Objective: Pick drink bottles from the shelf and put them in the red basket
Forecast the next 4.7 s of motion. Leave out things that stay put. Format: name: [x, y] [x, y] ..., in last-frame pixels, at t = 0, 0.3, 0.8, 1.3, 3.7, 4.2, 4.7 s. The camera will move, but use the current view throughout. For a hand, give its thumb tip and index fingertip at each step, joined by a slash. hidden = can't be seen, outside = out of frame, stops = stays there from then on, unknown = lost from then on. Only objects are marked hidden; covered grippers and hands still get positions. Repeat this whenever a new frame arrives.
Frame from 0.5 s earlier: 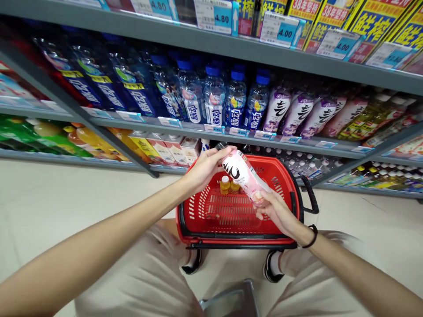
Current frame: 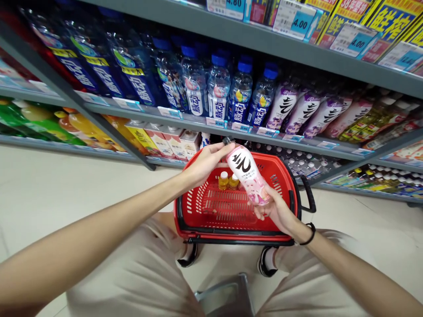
pink and white drink bottle with black cap: [248, 173] [253, 173] [254, 175] [236, 185] [257, 182] stops
left hand: [236, 144]/[238, 152] [243, 156]/[243, 145] [243, 157]/[246, 148] [253, 174]/[248, 156] [351, 126]/[358, 116] unknown
right hand: [264, 186]/[254, 195] [270, 179]/[253, 198] [270, 181]/[254, 203] [261, 185]/[254, 212] [272, 199]/[267, 199] [264, 203]/[264, 204] [270, 205]/[267, 205]

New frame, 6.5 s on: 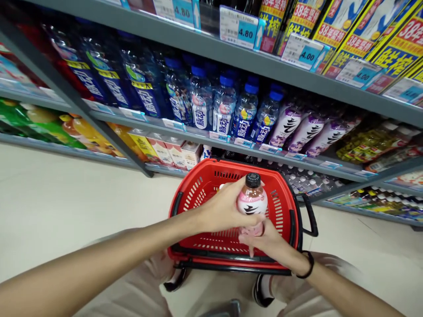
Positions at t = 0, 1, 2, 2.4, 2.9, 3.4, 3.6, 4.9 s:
pink and white drink bottle with black cap: [252, 207] [245, 220] stops
left hand: [261, 220]/[260, 193] [260, 206]/[254, 198] [259, 204]/[253, 197] [259, 205]/[251, 200] [258, 206]/[252, 200] [259, 207]/[250, 204] stops
right hand: [236, 242]/[243, 227] [234, 262]/[239, 235] [233, 263]/[238, 240] [234, 262]/[238, 241] [235, 261]/[239, 243] [235, 263]/[239, 242] [235, 262]/[239, 243] [234, 263]/[241, 246]

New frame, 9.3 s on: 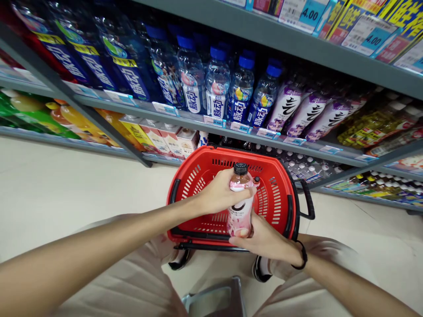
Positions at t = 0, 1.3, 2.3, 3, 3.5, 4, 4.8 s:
pink and white drink bottle with black cap: [240, 203] [241, 202] [242, 198] [244, 195] stops
left hand: [254, 191]/[251, 185] [254, 191]/[251, 187] [254, 197]/[251, 178] [251, 172]/[252, 166] [251, 172]/[249, 164] unknown
right hand: [232, 240]/[240, 229] [232, 239]/[239, 229] [232, 237]/[237, 219] [236, 233]/[239, 219] [234, 226]/[239, 211] [236, 228]/[243, 210] [254, 205]/[250, 220]

